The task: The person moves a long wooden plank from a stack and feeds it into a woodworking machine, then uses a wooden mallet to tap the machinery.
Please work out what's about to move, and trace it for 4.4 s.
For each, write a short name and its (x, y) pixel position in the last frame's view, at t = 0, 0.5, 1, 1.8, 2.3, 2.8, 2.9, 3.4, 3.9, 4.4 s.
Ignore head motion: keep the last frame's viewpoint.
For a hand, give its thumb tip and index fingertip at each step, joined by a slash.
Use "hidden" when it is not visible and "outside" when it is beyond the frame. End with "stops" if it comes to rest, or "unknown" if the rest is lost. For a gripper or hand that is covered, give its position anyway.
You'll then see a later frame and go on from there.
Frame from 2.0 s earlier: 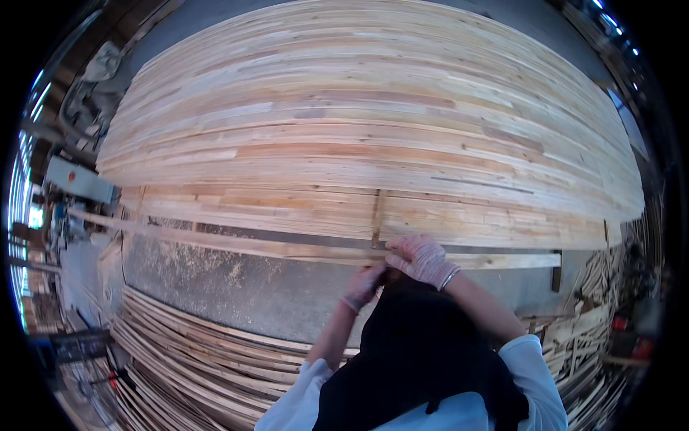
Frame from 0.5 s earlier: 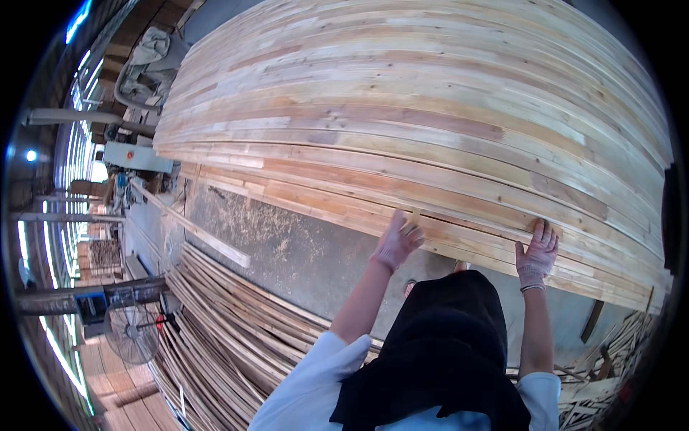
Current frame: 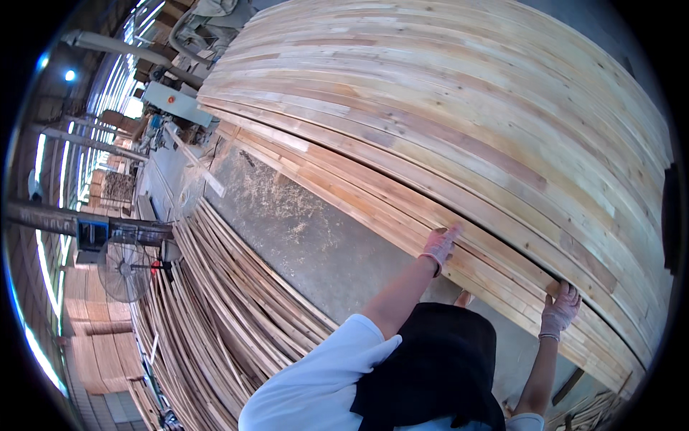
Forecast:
long pale wooden plank: (474, 240) (421, 282) (378, 312) (355, 319) (359, 340) (335, 319) (304, 313) (243, 258) (272, 291) (300, 291)
left hand: (459, 225)/(455, 231) (395, 249)/(419, 251) (354, 268)/(368, 274) (348, 289)/(360, 290) (438, 367)/(445, 354) (374, 320)/(390, 314) (343, 299)/(357, 293) (248, 212)/(260, 209) (398, 335)/(411, 336) (297, 253)/(310, 256)
right hand: (550, 300)/(566, 281) (506, 338)/(508, 338) (504, 383)/(509, 389) (508, 382)/(518, 369) (446, 358)/(451, 351) (563, 396)/(568, 396) (566, 408)/(569, 409) (517, 378)/(516, 383) (369, 322)/(380, 311) (482, 364)/(492, 365)

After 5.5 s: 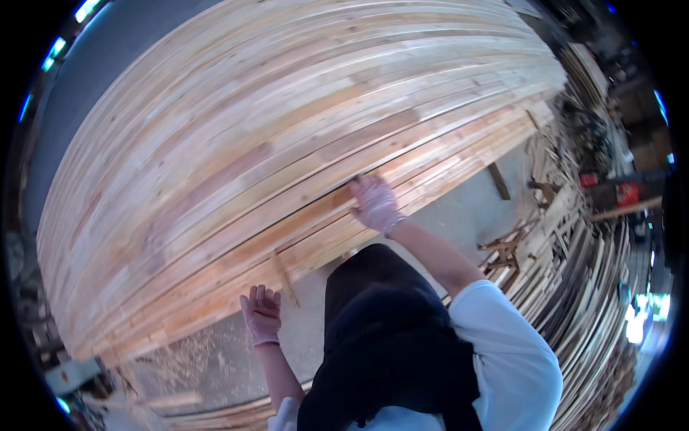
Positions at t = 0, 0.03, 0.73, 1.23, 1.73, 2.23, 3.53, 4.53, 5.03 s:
long pale wooden plank: (296, 224) (298, 224) (303, 229) (345, 276) (335, 334) (315, 348) (376, 341) (437, 323) (439, 324)
left hand: (241, 292)/(256, 291) (242, 281)/(257, 280) (243, 255)/(263, 250) (226, 312)/(232, 317) (249, 360)/(260, 363) (264, 372)/(272, 370) (249, 385)/(260, 384) (250, 397)/(251, 401) (246, 398)/(243, 397)
right hand: (350, 212)/(351, 186) (350, 211)/(350, 185) (357, 196)/(354, 191) (446, 222)/(444, 203) (472, 256)/(468, 243) (458, 263)/(456, 252) (514, 230)/(514, 218) (531, 247)/(537, 232) (538, 238)/(547, 223)

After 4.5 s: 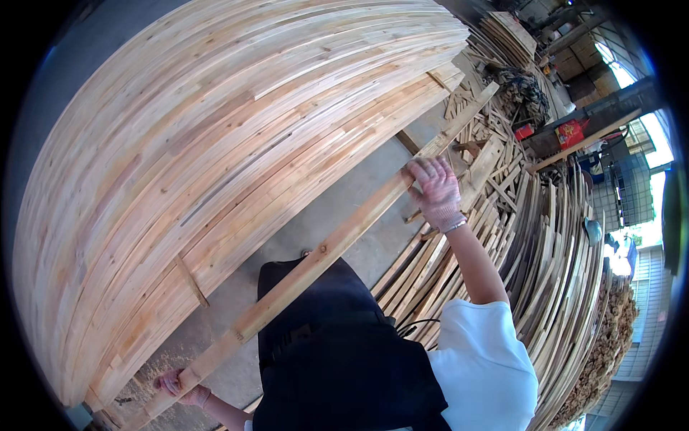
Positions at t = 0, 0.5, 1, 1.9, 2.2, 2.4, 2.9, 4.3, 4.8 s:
long pale wooden plank: (291, 286) (298, 288) (221, 342) (182, 353) (170, 356) (173, 362) (161, 373) hidden hidden
left hand: (157, 384)/(157, 386) (159, 387)/(155, 386) (167, 390)/(169, 376) (179, 355)/(185, 340) (153, 373)/(157, 361) (190, 359)/(200, 345) (181, 364)/(189, 358) (147, 248)/(164, 251) (147, 249)/(162, 252)
right hand: (413, 186)/(411, 166) (427, 178)/(432, 156) (418, 181)/(415, 163) (381, 146)/(385, 135) (279, 224)/(291, 218) (231, 281)/(247, 274) (260, 253)/(277, 239) (219, 192)/(215, 177) (219, 180)/(218, 177)

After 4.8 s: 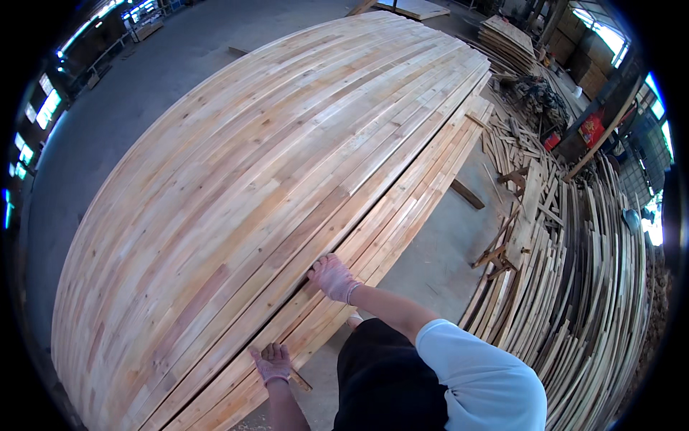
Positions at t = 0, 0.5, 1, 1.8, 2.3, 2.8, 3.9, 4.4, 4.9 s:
long pale wooden plank: (282, 321) (328, 368) outside outside outside outside outside outside outside
left hand: (245, 349)/(264, 351) (254, 398)/(257, 396) outside outside (369, 393)/(374, 379) outside outside/(312, 423) outside outside/(301, 430)
right hand: (321, 278)/(319, 274) (409, 275)/(402, 262) (443, 311)/(435, 302) (442, 311)/(427, 293) (391, 358)/(392, 343) (482, 248)/(485, 234) (332, 428)/(325, 416) (358, 399)/(368, 386) (332, 411)/(332, 398)

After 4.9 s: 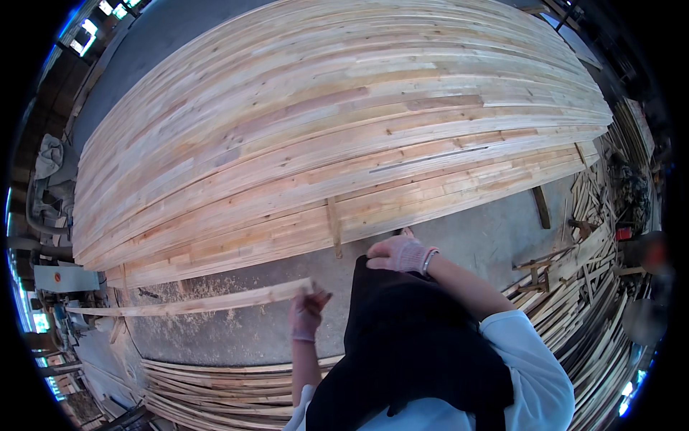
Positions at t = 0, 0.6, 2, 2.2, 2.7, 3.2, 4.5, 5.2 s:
long pale wooden plank: (194, 306) (126, 274) hidden hidden hidden hidden hidden hidden
long pale wooden plank: hidden hidden (331, 193) (334, 195) (333, 203) (330, 201) (336, 178) (300, 242)
left hand: (298, 289)/(311, 283) (278, 252)/(300, 237) (297, 210)/(310, 204) (297, 209)/(309, 203) (305, 215)/(315, 209) (305, 214)/(314, 209) (324, 193)/(341, 174) (272, 240)/(281, 229)
right hand: (371, 263)/(374, 256) (424, 186)/(411, 193) (395, 191)/(396, 171) (391, 187)/(388, 168) (386, 197)/(385, 180) (402, 199)/(394, 181) (398, 178)/(382, 159) (510, 197)/(509, 187)

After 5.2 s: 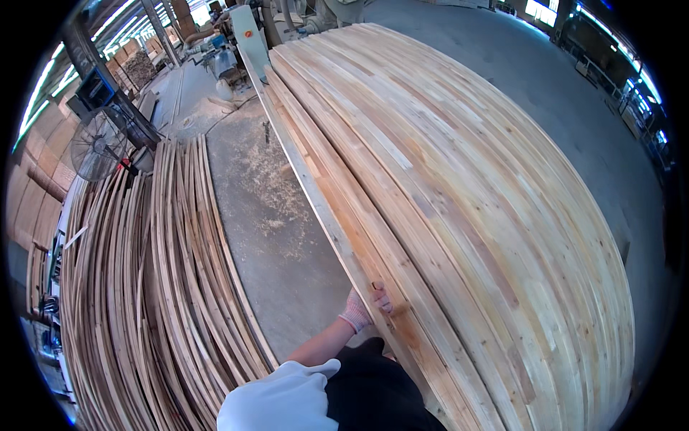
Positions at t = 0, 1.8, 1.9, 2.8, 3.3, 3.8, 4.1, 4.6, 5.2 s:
long pale wooden plank: (371, 307) (325, 303) (314, 285) (298, 267) (204, 94) stops
long pale wooden plank: hidden hidden hidden (436, 320) (451, 344) (454, 349) (406, 379) (333, 352) (345, 355)
left hand: (364, 277)/(377, 285) (297, 244)/(316, 253) (323, 330)/(337, 338) (324, 334)/(333, 341) (284, 278)/(296, 285) (311, 312)/(323, 326) (349, 314)/(365, 331) (325, 326)/(336, 338) (332, 335)/(343, 345)
right hand: outside (397, 400)/(395, 407) (369, 363)/(372, 370) (349, 355)/(355, 354) (467, 391)/(482, 386) (477, 398)/(480, 394) (426, 430)/(425, 429) outside outside

